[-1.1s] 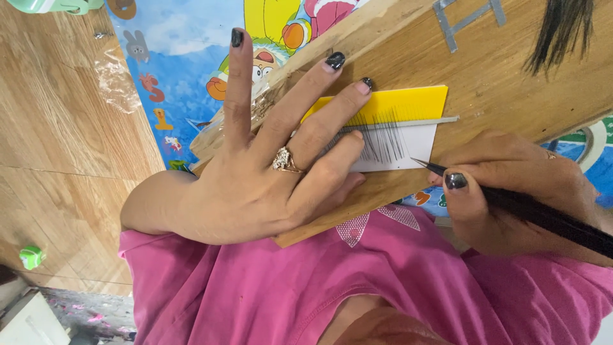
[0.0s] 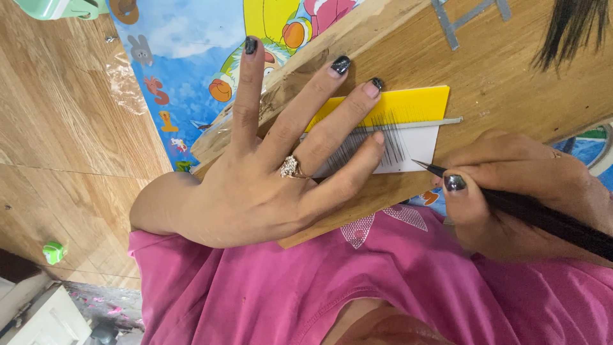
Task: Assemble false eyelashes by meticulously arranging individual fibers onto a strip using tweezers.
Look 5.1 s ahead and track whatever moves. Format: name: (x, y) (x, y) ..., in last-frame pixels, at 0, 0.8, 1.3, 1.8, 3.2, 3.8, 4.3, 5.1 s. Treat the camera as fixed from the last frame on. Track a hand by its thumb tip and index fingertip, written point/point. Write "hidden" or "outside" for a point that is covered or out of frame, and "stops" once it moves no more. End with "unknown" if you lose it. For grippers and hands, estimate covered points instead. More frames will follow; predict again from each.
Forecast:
black tweezers: (533, 210) (531, 212) (530, 210) (529, 212) (524, 206) (525, 190) (528, 203) (523, 175)
left hand: (371, 154)/(375, 135) (390, 176)/(396, 131) (362, 159)/(367, 132) (361, 154)/(366, 139) (371, 153)/(369, 134) (379, 158)/(372, 133) (373, 149)/(371, 134) (378, 152)/(374, 136)
right hand: (452, 180)/(439, 187) (449, 183)/(438, 186) (453, 178)/(439, 190) (457, 176)/(444, 193) (446, 171)/(433, 173) (453, 160)/(437, 177) (464, 170)/(444, 186) (434, 154)/(444, 190)

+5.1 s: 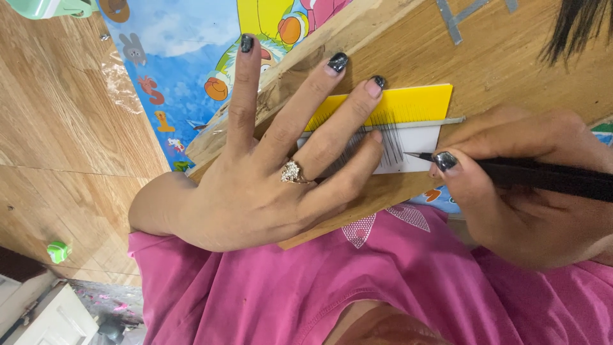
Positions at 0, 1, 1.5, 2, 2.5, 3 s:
black tweezers: (529, 174) (530, 174) (555, 174) (599, 168) outside outside
left hand: (377, 151)/(372, 135) (392, 164)/(393, 124) (378, 157)/(395, 133) (357, 156)/(389, 120) (373, 214)/(387, 145) (348, 212)/(383, 143)
right hand: (436, 153)/(445, 190) (437, 157)/(446, 192) (493, 161)/(497, 148) (512, 138)/(540, 129) (477, 160)/(487, 159) outside

